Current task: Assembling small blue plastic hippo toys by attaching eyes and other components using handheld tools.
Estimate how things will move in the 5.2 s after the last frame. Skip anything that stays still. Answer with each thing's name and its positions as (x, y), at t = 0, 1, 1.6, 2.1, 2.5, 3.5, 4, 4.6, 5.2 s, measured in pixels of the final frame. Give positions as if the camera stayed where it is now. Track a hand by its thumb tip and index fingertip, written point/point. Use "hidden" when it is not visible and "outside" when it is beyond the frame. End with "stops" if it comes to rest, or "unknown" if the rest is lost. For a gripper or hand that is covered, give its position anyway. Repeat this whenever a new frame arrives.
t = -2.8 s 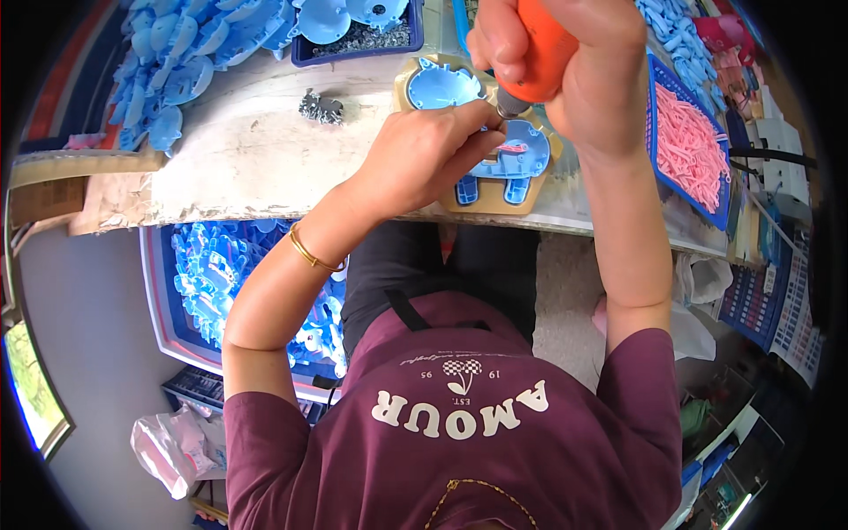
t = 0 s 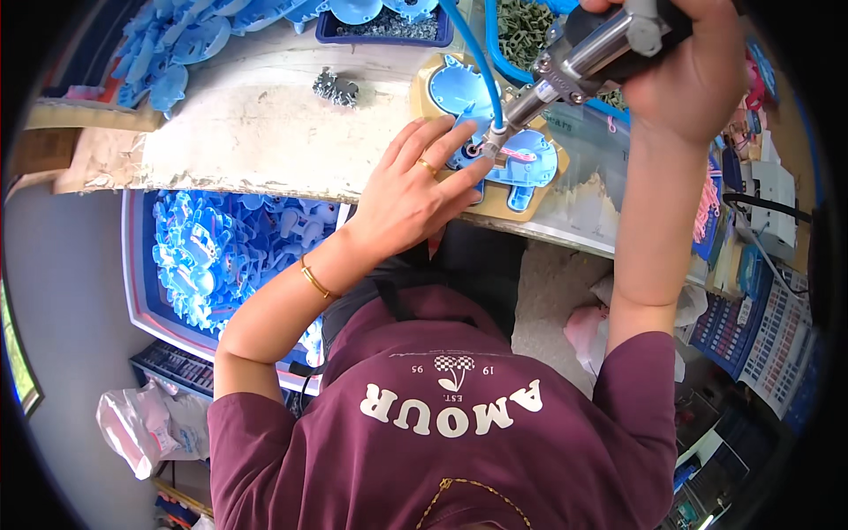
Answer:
black and silver pneumatic screwdriver: (603, 50) hidden outside stops
blue hippo half with legs and pink lever: (493, 139) (335, 239) hidden hidden hidden hidden hidden hidden hidden
small blue hippo leg: hidden hidden hidden (554, 147) (477, 149) (469, 155) (470, 190) stops
blue hippo body shell: hidden hidden hidden hidden hidden hidden hidden (169, 22) (382, 192)
left hand: (468, 193)/(489, 162) (272, 263)/(269, 247) (249, 236)/(253, 199) (514, 196)/(563, 173) (458, 201)/(490, 162) (462, 196)/(481, 167) (247, 39)/(232, 18) (129, 39)/(144, 35) (292, 213)/(302, 195)

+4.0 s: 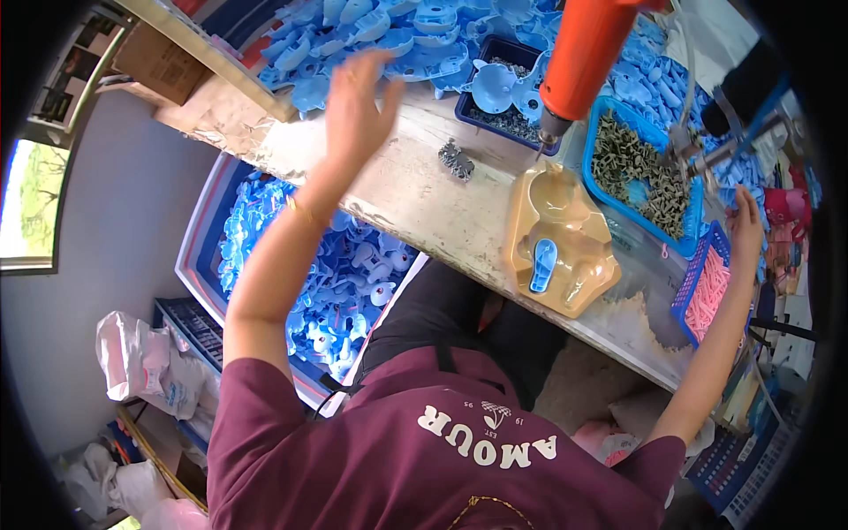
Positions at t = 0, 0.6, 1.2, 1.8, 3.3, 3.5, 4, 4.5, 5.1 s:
blue hippo body shell: hidden (336, 32) (476, 256) (557, 215) (564, 237) stops
small olive-gray plastic connector: hidden hidden hidden hidden (651, 195) (609, 226) (606, 253) (575, 241) (579, 247)
left hand: (402, 85)/(395, 60) (301, 28)/(314, 32) (404, 245)/(416, 234) (513, 251)/(545, 201) (585, 268)/(604, 220) (610, 221)/(610, 204) (606, 242)/(606, 237) (578, 225)/(584, 222) (587, 230)/(583, 234)
right hand: (738, 191)/(737, 183) (579, 265)/(592, 256) (532, 289)/(524, 251) (585, 281)/(571, 247) (657, 199)/(647, 187) (621, 232)/(609, 218) (646, 266)/(639, 257) (706, 281)/(711, 278) (598, 274)/(599, 266)

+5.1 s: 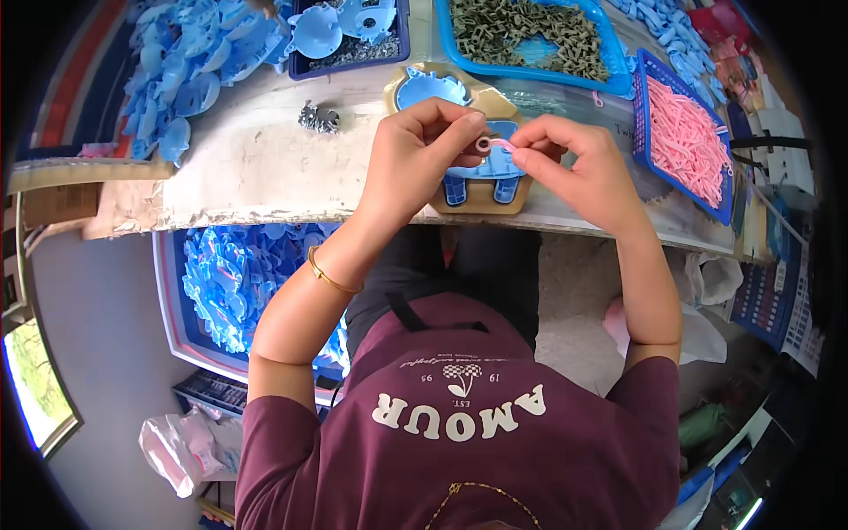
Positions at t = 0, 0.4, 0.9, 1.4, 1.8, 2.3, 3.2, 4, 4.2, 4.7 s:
small olive-gray plastic connector: (480, 138) (476, 145) (467, 152) (444, 152) hidden hidden hidden (440, 150) stops
pink plastic lever with ring: (501, 143) (499, 146) (488, 146) (461, 150) (468, 151) (477, 152) stops
left hand: (476, 117)/(479, 122) (470, 122)/(473, 130) (448, 115)/(457, 120) (412, 121)/(414, 111) (445, 168)/(444, 152) (454, 196)/(450, 163) (447, 179)/(446, 148) (383, 59)/(366, 54) (376, 58)/(362, 57) (383, 66)/(379, 60)
right hand: (517, 157)/(515, 147) (511, 160)/(512, 151) (487, 157)/(486, 141) (465, 156)/(471, 145) (468, 153)/(469, 143) (506, 159)/(507, 150) unknown

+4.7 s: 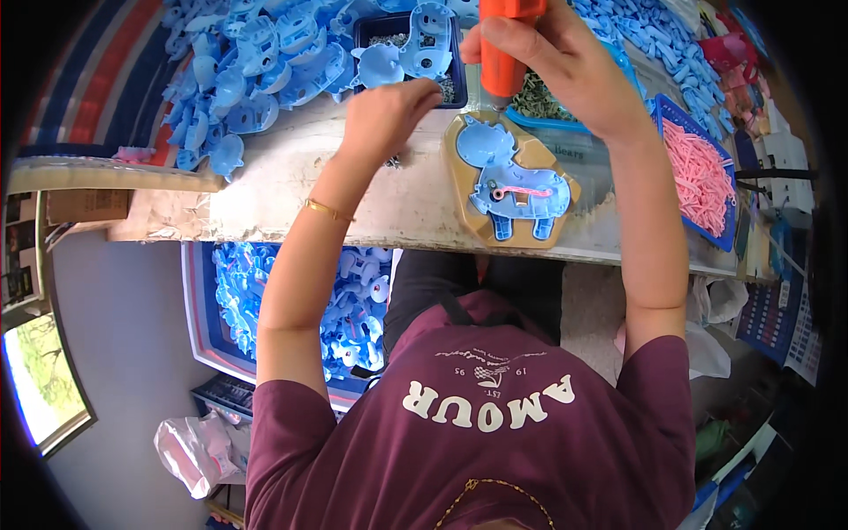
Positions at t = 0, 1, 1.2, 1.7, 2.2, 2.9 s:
orange electric screwdriver: (506, 37) (607, 88) (619, 99) (615, 111) (592, 101) outside
left hand: (436, 106)/(432, 99) (531, 200)/(516, 190) (543, 208)/(529, 186) (533, 214)/(526, 195) (529, 215)/(521, 198) (519, 226)/(526, 203)
right hand: (485, 27)/outside (529, 104)/(523, 84) (549, 114)/(545, 92) (561, 118)/(568, 101) (543, 122)/(553, 102) outside

